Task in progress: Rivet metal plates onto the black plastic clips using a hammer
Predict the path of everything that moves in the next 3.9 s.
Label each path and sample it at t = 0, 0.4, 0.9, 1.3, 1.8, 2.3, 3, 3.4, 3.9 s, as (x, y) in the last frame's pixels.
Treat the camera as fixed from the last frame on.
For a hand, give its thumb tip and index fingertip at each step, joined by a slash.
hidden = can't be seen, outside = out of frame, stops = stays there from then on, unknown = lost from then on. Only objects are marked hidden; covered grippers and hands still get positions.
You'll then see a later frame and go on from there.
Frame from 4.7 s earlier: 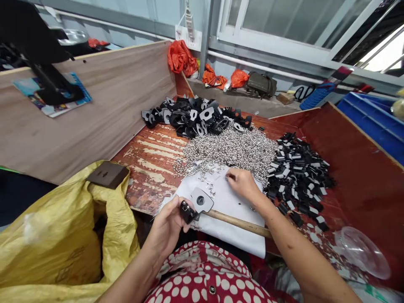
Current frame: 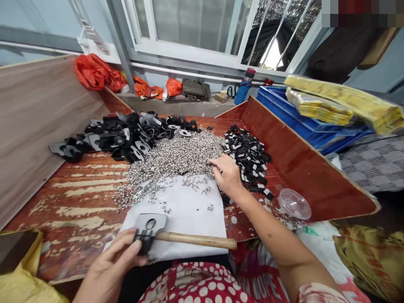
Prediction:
wooden-handled hammer: (186, 239) (186, 239) (186, 239) (186, 239) (186, 239) (186, 239) (186, 239) (186, 239) (193, 234)
black clip with grey holed plate: (139, 231) (170, 226) (151, 228) (139, 229) (151, 234) (135, 231) (142, 228) (119, 263) (142, 276)
small black plastic lever: (211, 165) (170, 229) (148, 238) (139, 238) (133, 241) (126, 245) (121, 256) (118, 263) hidden
right hand: (213, 168)/(207, 166) (178, 221)/(165, 221) (167, 204)/(160, 208) (175, 185)/(174, 187) (164, 231)/(167, 225) (171, 194)/(166, 199) (139, 241)/(137, 248) (141, 249)/(142, 250) (197, 240)/(192, 233)

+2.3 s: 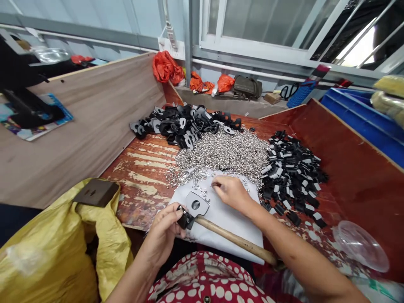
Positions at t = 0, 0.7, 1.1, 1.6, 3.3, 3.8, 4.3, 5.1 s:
wooden-handled hammer: (227, 236) (227, 236) (227, 236) (230, 233) (238, 230) stops
black clip with grey holed plate: (192, 210) (198, 210) (179, 233) (186, 250) hidden hidden hidden hidden
black clip with grey holed plate: hidden hidden hidden hidden (191, 140) hidden hidden (211, 223)
small black plastic lever: (185, 220) (181, 227) (178, 232) hidden hidden hidden hidden hidden
small black plastic lever: hidden hidden hidden hidden hidden hidden (277, 174) (211, 227)
left hand: (185, 210)/(186, 217) (194, 210)/(191, 216) (183, 238)/(174, 225) (186, 236)/(193, 237) unknown
right hand: (216, 187)/(210, 189) (198, 221)/(194, 226) (196, 228)/(196, 229) (235, 239)/(230, 230) (191, 141)/(192, 139) (223, 204)/(217, 198) (278, 173)/(276, 172) (219, 229)/(206, 223)

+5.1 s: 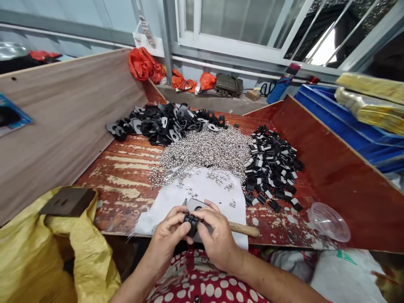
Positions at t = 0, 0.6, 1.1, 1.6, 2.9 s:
black clip with grey holed plate: (192, 219) (168, 207) (175, 211) (169, 210) (160, 230)
small black plastic lever: (191, 222) (169, 215) (170, 219) (161, 217) (155, 236)
left hand: (192, 224)/(195, 225) (174, 219)/(173, 217) (181, 219)/(173, 231) (158, 206)/(165, 212) (164, 240)/(151, 223)
right hand: (199, 224)/(186, 219) (196, 182)/(195, 184) (198, 179)/(194, 182) (199, 183)/(193, 185) (175, 228)/(173, 230)

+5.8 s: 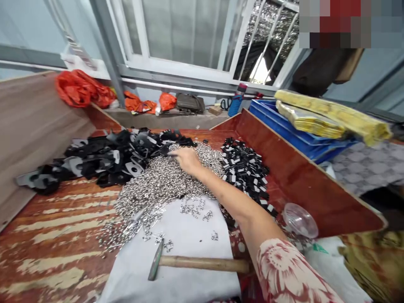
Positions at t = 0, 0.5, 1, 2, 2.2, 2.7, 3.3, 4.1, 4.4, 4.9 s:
black clip with grey holed plate: (171, 152) hidden hidden (169, 283) (169, 287) (155, 287) (161, 286) (128, 300) (138, 302) outside
small black plastic lever: hidden (229, 176) (210, 209) (169, 286) (169, 294) (152, 302) outside outside outside hidden
thin metal pin: hidden hidden hidden hidden hidden hidden hidden (164, 235) outside hidden
right hand: (177, 160)/(172, 160) (226, 185)/(220, 183) (218, 207)/(208, 206) (175, 278)/(160, 285) (174, 292)/(157, 294) (194, 202)/(193, 205) outside (170, 232)/(165, 236) outside outside

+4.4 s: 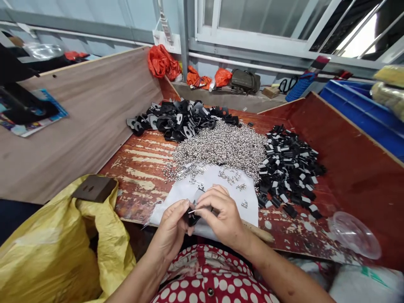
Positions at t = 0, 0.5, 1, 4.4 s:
wooden-handled hammer: (244, 225) (244, 225) (225, 217) (219, 213)
black clip with grey holed plate: (194, 210) (193, 212) (166, 258) hidden
bunch of black and grey clips: (159, 120) (159, 120) (159, 120) (150, 127)
left hand: (191, 202)/(193, 209) (193, 208)/(189, 218) (165, 239)/(171, 233) (163, 143)/(164, 139)
right hand: (197, 208)/(197, 213) (197, 221)/(191, 229) (227, 220)/(229, 218) (220, 219)/(212, 215)

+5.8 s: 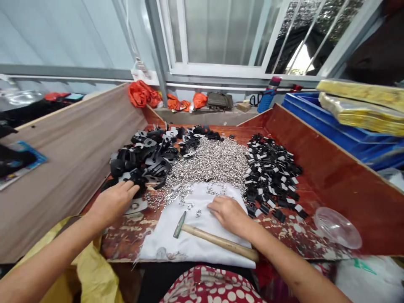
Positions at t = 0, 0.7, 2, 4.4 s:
black clip with grey holed plate: (134, 206) (143, 221) (165, 211) hidden
left hand: (131, 194)/(140, 191) (138, 227)/(137, 222) (171, 214)/(170, 206) unknown
right hand: (212, 213)/(209, 215) (167, 208)/(169, 204) (193, 200)/(191, 201) (283, 216)/(275, 210)

